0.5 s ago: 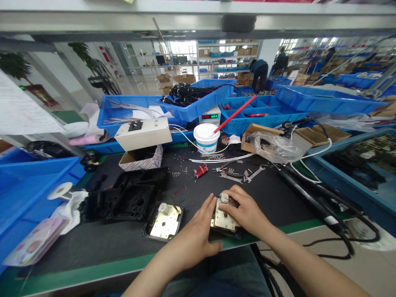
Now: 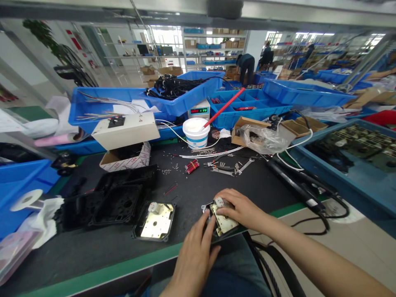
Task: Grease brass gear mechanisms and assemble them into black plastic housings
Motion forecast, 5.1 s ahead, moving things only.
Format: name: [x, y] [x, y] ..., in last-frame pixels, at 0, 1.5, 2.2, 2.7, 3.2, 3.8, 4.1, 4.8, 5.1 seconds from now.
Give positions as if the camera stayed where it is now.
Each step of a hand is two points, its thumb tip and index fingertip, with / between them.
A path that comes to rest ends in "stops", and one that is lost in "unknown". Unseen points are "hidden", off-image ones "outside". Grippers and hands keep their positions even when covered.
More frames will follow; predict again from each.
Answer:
black plastic housing: [218, 222] [210, 200] stops
left hand: [210, 241]/[214, 217] [198, 182]/[200, 188] [201, 181]/[202, 189] [201, 181]/[202, 190] [200, 180]/[200, 190] [202, 180]/[201, 190] [202, 181]/[201, 191] [204, 179]/[203, 187] [202, 179]/[201, 190]
right hand: [219, 212]/[215, 203] [219, 172]/[213, 183] stops

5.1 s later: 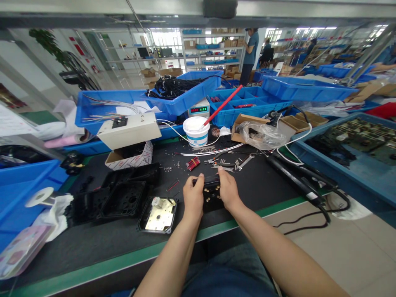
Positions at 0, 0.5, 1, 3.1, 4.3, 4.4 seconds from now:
left hand: [202, 175]/[201, 185] [201, 175]/[200, 184] [201, 174]/[200, 184] [133, 114]/[131, 113] unknown
right hand: [220, 167]/[214, 179] [219, 166]/[215, 180] [217, 165]/[211, 177] [190, 123]/[187, 117] [159, 105]/[165, 104] [156, 104]/[160, 101]

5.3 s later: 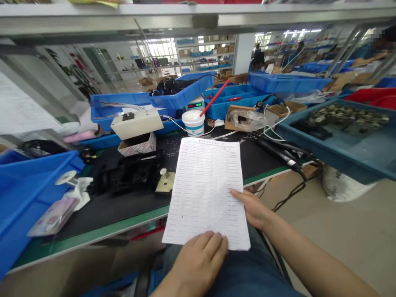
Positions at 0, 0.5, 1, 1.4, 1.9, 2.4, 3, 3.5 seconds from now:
stapled white printed paper sheets: [207, 192] [212, 190] [211, 188] [209, 185] stops
left hand: [222, 252]/[228, 241] [200, 252]/[202, 248] [188, 251]/[192, 247] [186, 250]/[191, 245] [190, 249]/[192, 247] [187, 256]/[188, 253] [185, 260]/[189, 255] [182, 258]/[190, 246]

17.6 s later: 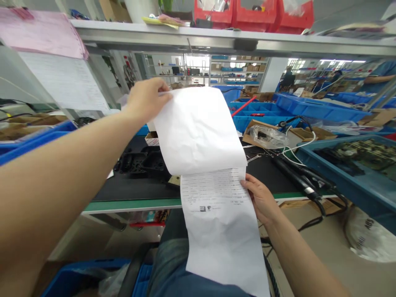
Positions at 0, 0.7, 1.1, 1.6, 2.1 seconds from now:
stapled white printed paper sheets: [212, 172] [216, 173] [218, 182] [223, 185] [214, 189]
left hand: [170, 97]/[168, 93] [187, 129]/[186, 128] [173, 153]/[172, 152] [191, 183]/[184, 174] [190, 182]/[184, 174]
right hand: [240, 181]/[236, 175] [240, 172]/[238, 171] [240, 173]/[238, 171] [244, 176]/[240, 171] [240, 179]/[237, 174]

